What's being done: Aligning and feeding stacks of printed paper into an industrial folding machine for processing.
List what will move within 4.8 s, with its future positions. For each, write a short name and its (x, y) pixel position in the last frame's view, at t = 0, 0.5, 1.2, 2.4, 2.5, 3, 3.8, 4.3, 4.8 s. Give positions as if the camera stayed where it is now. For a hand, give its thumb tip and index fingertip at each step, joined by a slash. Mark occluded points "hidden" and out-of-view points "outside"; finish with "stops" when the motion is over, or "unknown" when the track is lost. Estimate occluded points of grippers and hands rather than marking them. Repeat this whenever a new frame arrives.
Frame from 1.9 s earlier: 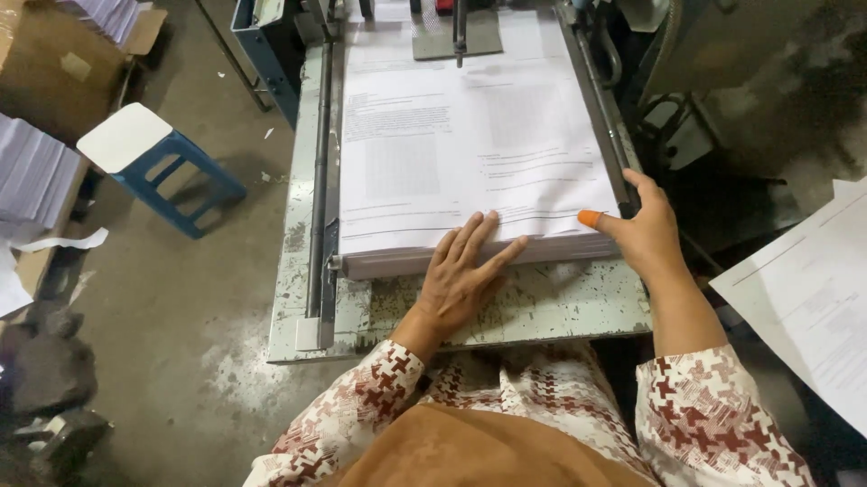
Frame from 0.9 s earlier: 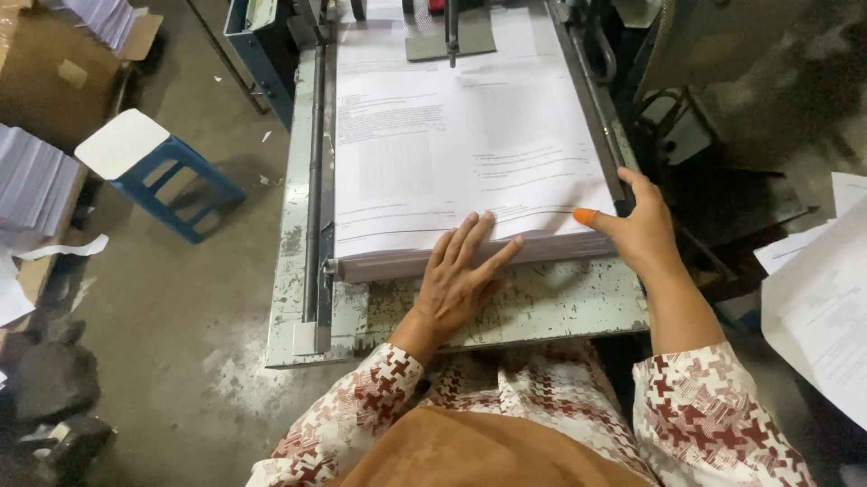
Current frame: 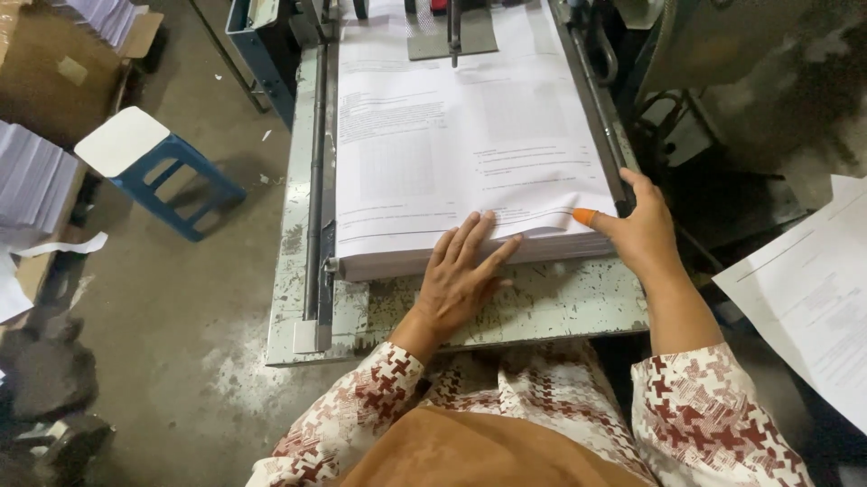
left hand: (516, 280)/(522, 236) (506, 273)/(521, 238) (506, 274)/(518, 236) (502, 270)/(518, 238) stops

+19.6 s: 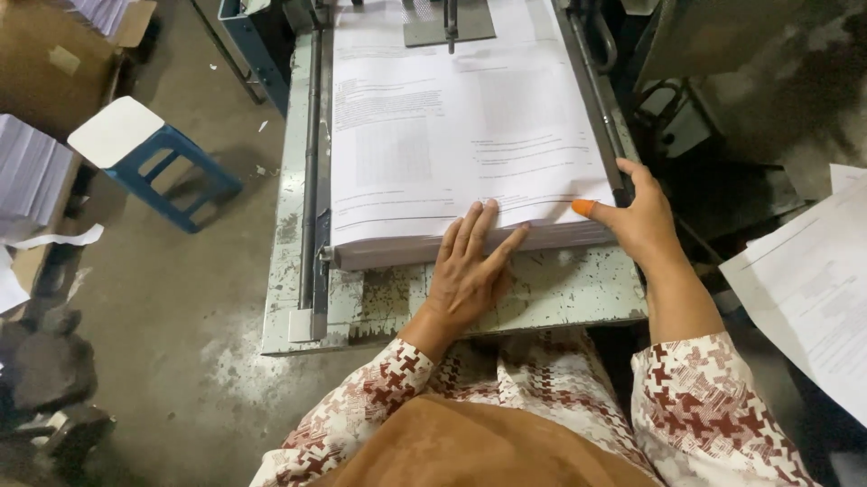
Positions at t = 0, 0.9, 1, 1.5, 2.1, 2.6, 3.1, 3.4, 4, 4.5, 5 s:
left hand: (504, 260)/(525, 226) (500, 261)/(525, 225) (500, 260)/(525, 225) (501, 259)/(524, 224) (502, 263)/(525, 225) (504, 260)/(535, 227) (503, 265)/(538, 225) (507, 268)/(538, 227) (508, 271)/(547, 222) (506, 273)/(536, 226) (488, 267)/(527, 227)

